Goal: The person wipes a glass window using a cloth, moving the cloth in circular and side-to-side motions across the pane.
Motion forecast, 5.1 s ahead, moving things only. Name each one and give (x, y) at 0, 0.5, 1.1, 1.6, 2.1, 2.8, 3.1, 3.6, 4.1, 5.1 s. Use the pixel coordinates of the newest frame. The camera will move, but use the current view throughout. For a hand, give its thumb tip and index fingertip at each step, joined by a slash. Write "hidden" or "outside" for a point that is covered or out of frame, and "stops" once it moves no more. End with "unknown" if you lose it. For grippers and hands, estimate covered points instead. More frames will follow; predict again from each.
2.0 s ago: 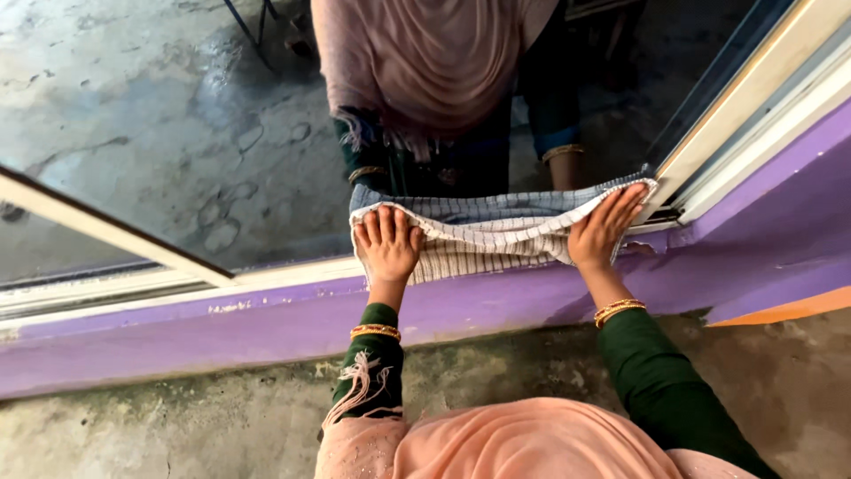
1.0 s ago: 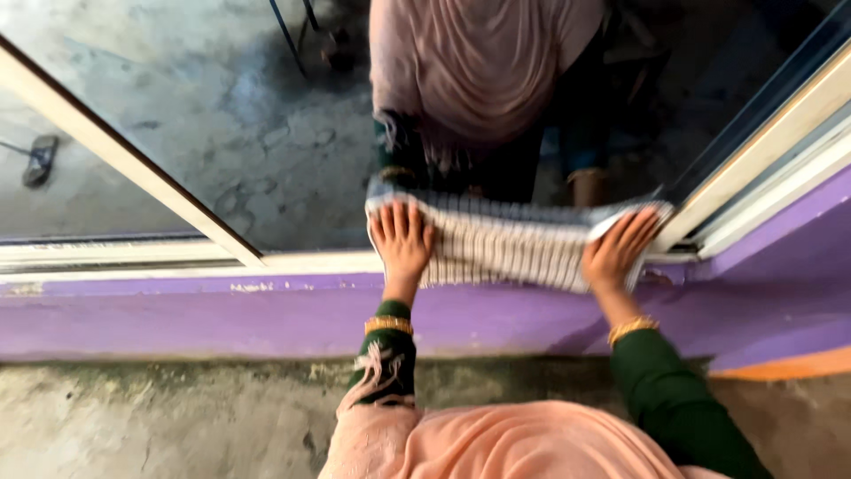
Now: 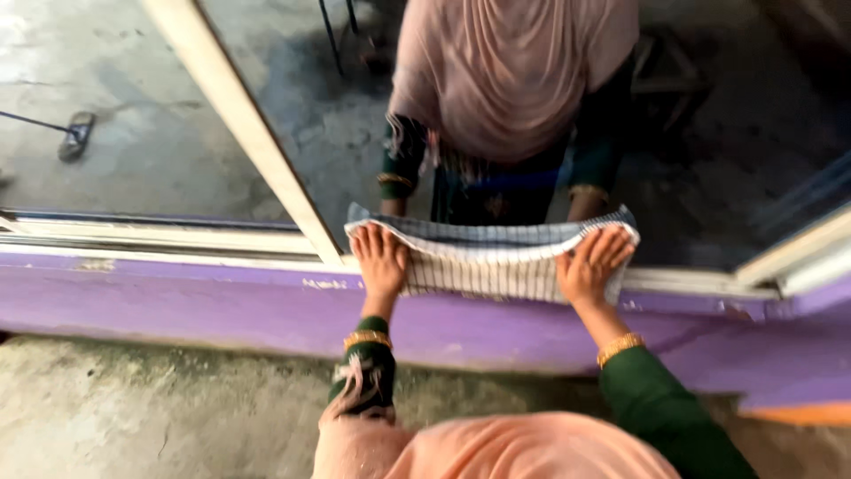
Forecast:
white striped knitted cloth: (485, 270) (473, 222) (479, 230) (487, 226) (533, 219) (589, 259) (661, 162) (620, 241) (668, 180) (654, 188)
left hand: (403, 241)/(385, 220) (372, 167)/(346, 134) (399, 187)/(381, 158) (392, 192)/(368, 161) (438, 186)/(420, 151) (500, 222)/(480, 193) (533, 111)/(517, 65) (504, 211)/(489, 183) (527, 130)/(494, 92) (517, 147)/(477, 114)
right hand: (556, 246)/(597, 220) (561, 180)/(611, 146) (595, 206)/(649, 197) (597, 214)/(654, 188) (676, 190)/(732, 182) (720, 224)/(790, 210) outside (767, 200)/(844, 184) outside (827, 157)/outside

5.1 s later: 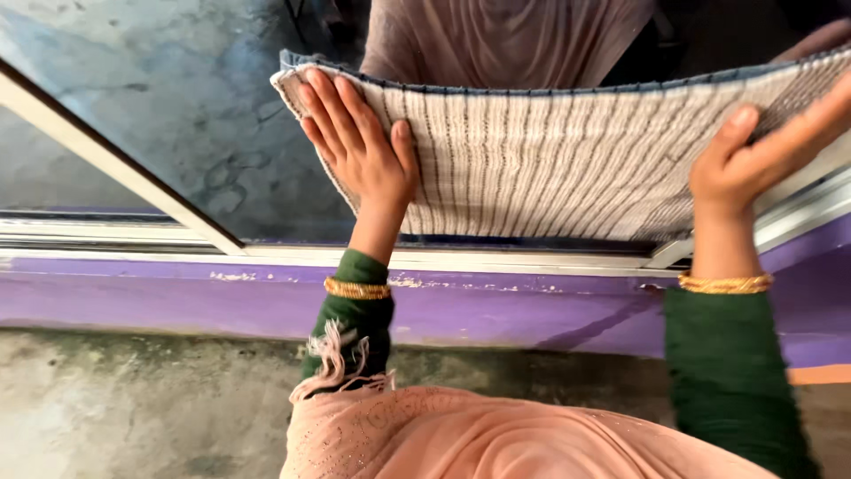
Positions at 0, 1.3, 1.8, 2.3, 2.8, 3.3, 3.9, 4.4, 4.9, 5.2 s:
white striped knitted cloth: (548, 162) (441, 205) (372, 192) (365, 217) (371, 169) (405, 218) (454, 139) (478, 230) (498, 229) (503, 245)
left hand: (396, 121)/(340, 85) (324, 159)/(279, 124) (241, 115)/(186, 74) (260, 165)/(218, 129) (252, 120)/(188, 86) (310, 182)/(263, 158) (301, 81)/(229, 39) (385, 190)/(343, 162) (398, 198)/(362, 170) (418, 210)/(376, 180)
right hand: (740, 118)/(842, 84) (564, 176)/(624, 144) (500, 151)/(551, 110) (479, 179)/(526, 145) (526, 124)/(584, 96) (522, 187)/(576, 165) (639, 89)/(724, 39) (597, 194)/(657, 176) (629, 193)/(690, 171) (622, 212)/(677, 195)

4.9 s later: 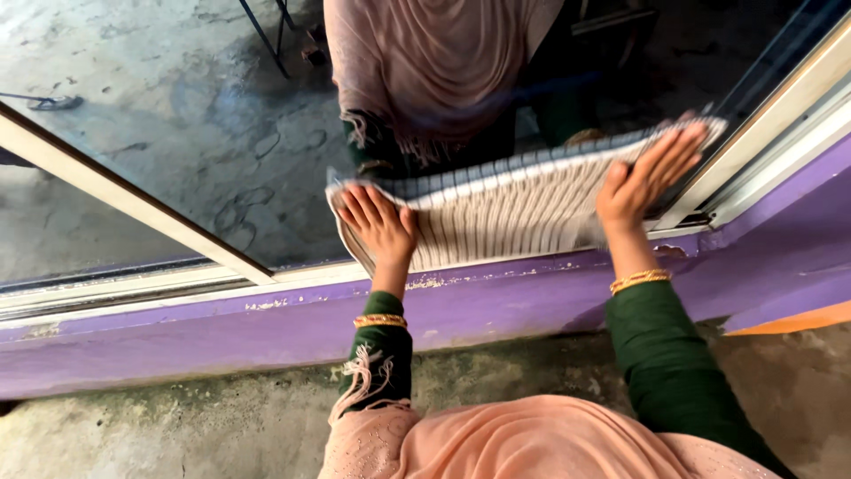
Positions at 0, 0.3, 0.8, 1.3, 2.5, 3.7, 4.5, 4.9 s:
white striped knitted cloth: (505, 217) (512, 231) (531, 194) (529, 217) (513, 186) (429, 255) (386, 245) (398, 246)
left hand: (406, 205)/(368, 185) (426, 213)/(382, 192) (414, 181)/(367, 158) (419, 193)/(378, 178) (384, 159)/(341, 131) (339, 229)/(313, 210) (301, 212)/(264, 191) (321, 217)/(291, 196)
right hand: (623, 161)/(677, 129) (620, 180)/(670, 154) (664, 137)/(726, 96) (644, 154)/(701, 122) (649, 121)/(720, 76) (516, 215)/(555, 190) (480, 213)/(506, 187) (482, 198)/(522, 170)

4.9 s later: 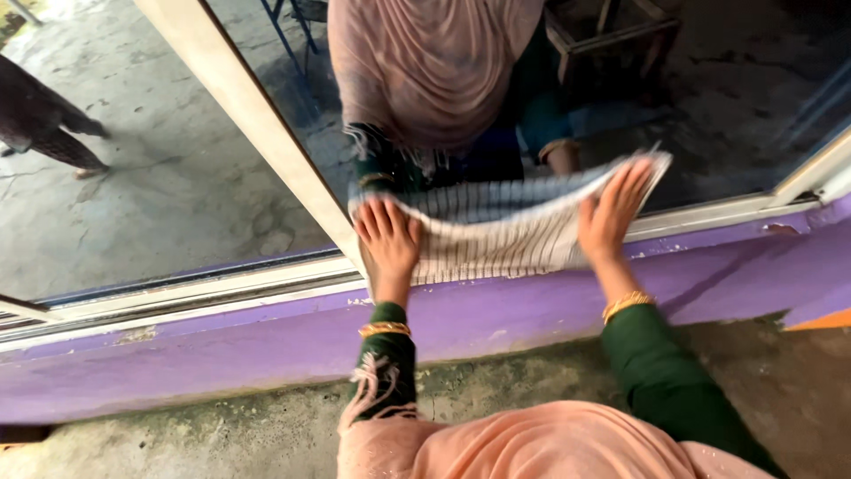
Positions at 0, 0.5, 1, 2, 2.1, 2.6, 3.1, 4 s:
white striped knitted cloth: (497, 243) (518, 225) (552, 227) (653, 194) (664, 192) (628, 246) (654, 197) (636, 181)
left hand: (414, 218)/(386, 198) (420, 222)/(390, 203) (471, 225)/(433, 206) (542, 206)/(502, 185) (548, 199)/(509, 181) (535, 243)/(506, 225) (533, 194)/(498, 176) (503, 187)/(461, 168)
right hand: (586, 192)/(631, 163) (625, 160)/(672, 123) (670, 169)/(724, 147) (801, 115)/outside (808, 113)/outside (717, 194)/(761, 163) (763, 140)/(822, 100) (756, 121)/(826, 74)

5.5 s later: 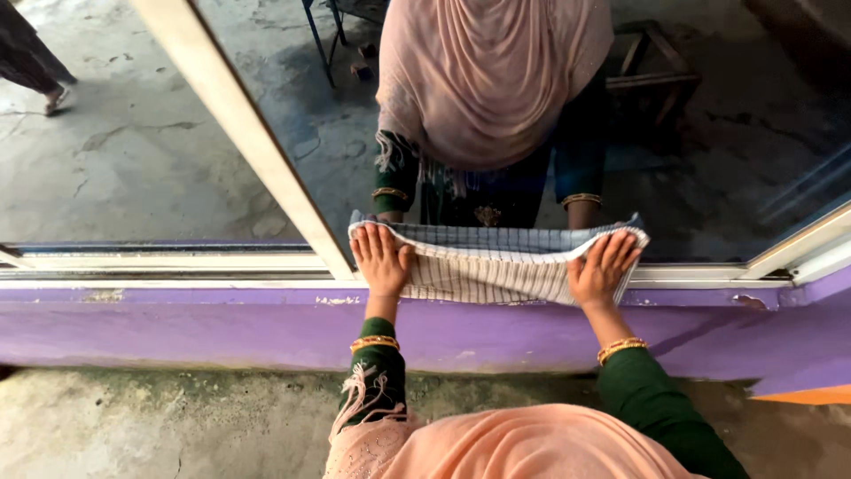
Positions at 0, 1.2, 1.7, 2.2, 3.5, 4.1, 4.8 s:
white striped knitted cloth: (489, 275) (486, 251) (502, 251) (554, 247) (627, 251) (622, 264) (599, 271)
left hand: (410, 245)/(383, 223) (405, 227)/(377, 199) (417, 237)/(391, 212) (482, 224)/(441, 191) (517, 224)/(486, 200) (518, 219)/(480, 201) (501, 244)/(467, 227)
right hand: (572, 252)/(610, 227) (599, 222)/(649, 211) (620, 224)/(676, 204) (685, 216)/(737, 207) (754, 205)/(820, 181) (713, 225)/(769, 196) (682, 249)/(733, 226)

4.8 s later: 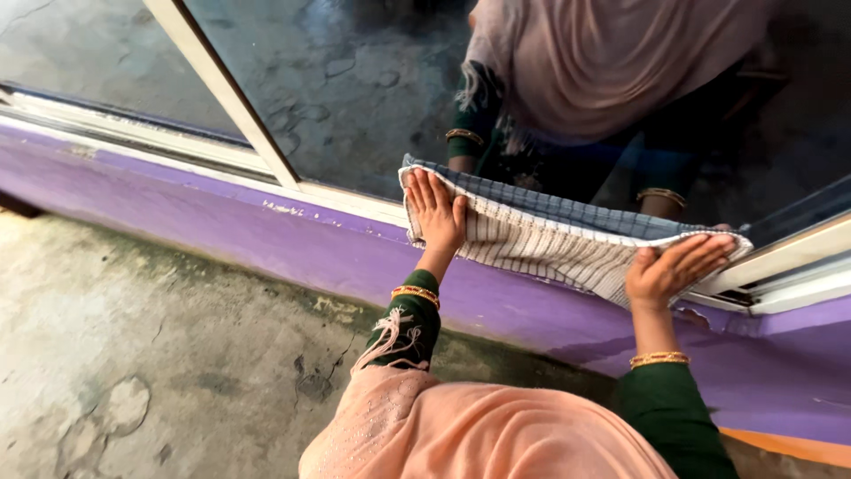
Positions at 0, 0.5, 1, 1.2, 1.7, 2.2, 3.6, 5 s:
white striped knitted cloth: (552, 249) (506, 191) (461, 225) (443, 186) (432, 209) (468, 197) (565, 234) (580, 220)
left hand: (464, 197)/(432, 171) (389, 109)/(350, 72) (375, 169)/(346, 144) (335, 116)/(299, 85) (350, 143)/(327, 112) (392, 145)/(366, 109) (473, 191)/(446, 158) (492, 154)/(437, 117)
right hand: (646, 249)/(707, 236) (623, 180)/(700, 153) (530, 234)/(587, 213) (529, 195)/(587, 159) (509, 218)/(563, 200) (587, 188)/(654, 192) (675, 244)/(750, 229) (703, 218)/(781, 201)

